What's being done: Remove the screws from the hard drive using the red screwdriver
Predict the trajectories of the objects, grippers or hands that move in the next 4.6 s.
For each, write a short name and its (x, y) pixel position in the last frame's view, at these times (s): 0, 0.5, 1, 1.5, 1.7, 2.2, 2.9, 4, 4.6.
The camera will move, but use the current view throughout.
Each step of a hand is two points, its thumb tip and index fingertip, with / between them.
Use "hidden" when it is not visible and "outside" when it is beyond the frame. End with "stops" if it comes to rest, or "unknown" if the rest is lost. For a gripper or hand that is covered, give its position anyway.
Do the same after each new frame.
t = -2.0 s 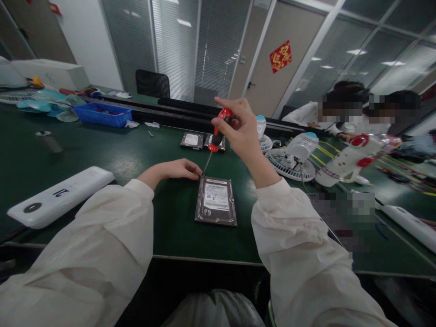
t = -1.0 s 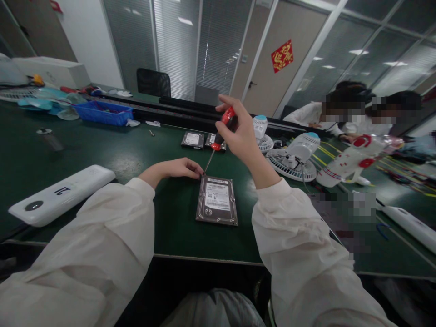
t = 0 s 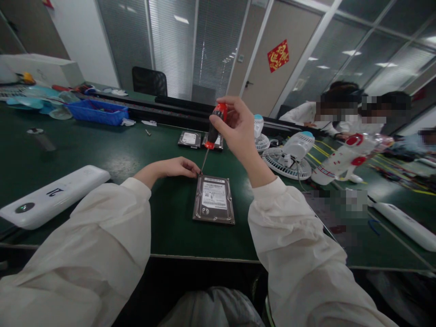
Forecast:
right hand: (211, 116)/(216, 103) (216, 112)/(213, 105) (219, 113)/(215, 105) (211, 116)/(213, 104) (219, 110)/(212, 104) (216, 115)/(220, 102) (214, 117)/(208, 95) (212, 119)/(214, 105) (209, 120)/(211, 101)

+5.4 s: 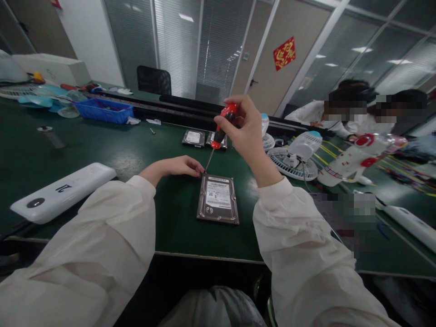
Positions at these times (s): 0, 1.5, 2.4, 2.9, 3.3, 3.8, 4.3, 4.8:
right hand: (218, 117)/(222, 103) (228, 113)/(221, 103) (213, 119)/(226, 104) (219, 116)/(219, 104) (220, 116)/(218, 98) (218, 117)/(218, 105) (223, 119)/(220, 105) (218, 117)/(215, 95)

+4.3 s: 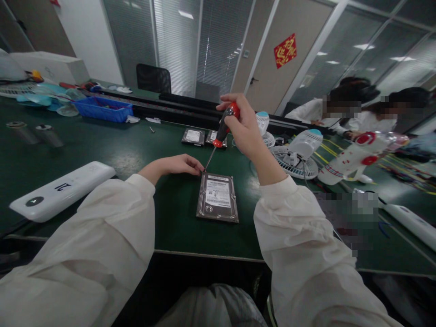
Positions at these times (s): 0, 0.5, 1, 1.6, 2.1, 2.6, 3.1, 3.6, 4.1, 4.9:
right hand: (223, 116)/(219, 102) (218, 114)/(214, 92) (215, 115)/(214, 96) (219, 115)/(215, 88) (216, 115)/(218, 95) (215, 116)/(216, 96) (218, 113)/(219, 91) (221, 113)/(215, 95) (226, 112)/(216, 100) (228, 118)/(217, 105)

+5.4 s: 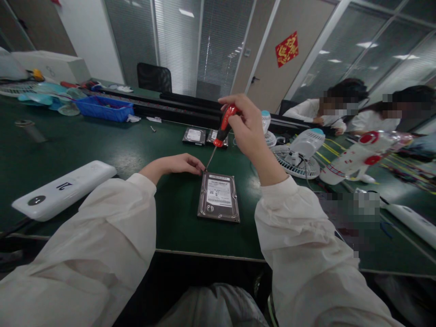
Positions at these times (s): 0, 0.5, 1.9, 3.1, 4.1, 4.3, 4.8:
right hand: (230, 115)/(217, 107) (222, 113)/(220, 105) (214, 119)/(213, 95) (222, 111)/(214, 95) (220, 113)/(217, 95) (223, 112)/(216, 89) (218, 114)/(218, 99)

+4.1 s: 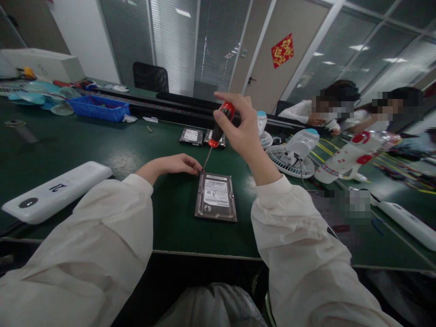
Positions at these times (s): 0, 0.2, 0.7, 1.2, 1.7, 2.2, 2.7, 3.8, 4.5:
right hand: (216, 113)/(213, 96) (219, 113)/(212, 89) (214, 115)/(214, 99) (217, 112)/(212, 95) (219, 113)/(213, 91) (214, 114)/(213, 98) (219, 112)/(212, 93) (218, 112)/(219, 96) (220, 113)/(221, 113)

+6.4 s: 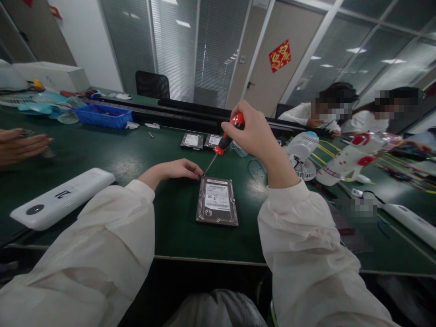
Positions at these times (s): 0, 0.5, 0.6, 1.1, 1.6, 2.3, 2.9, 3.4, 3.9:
red and black screwdriver: (223, 144) (224, 143) (224, 142) (221, 143) (217, 142) (212, 142) (216, 143) (224, 134) (239, 133)
right hand: (224, 125)/(232, 121) (228, 127)/(227, 118) (227, 125)/(228, 119) (227, 129)/(224, 117) (219, 126)/(212, 104) (213, 120)/(204, 102) (213, 120)/(209, 107) (231, 115)/(228, 98) (245, 130)/(247, 120)

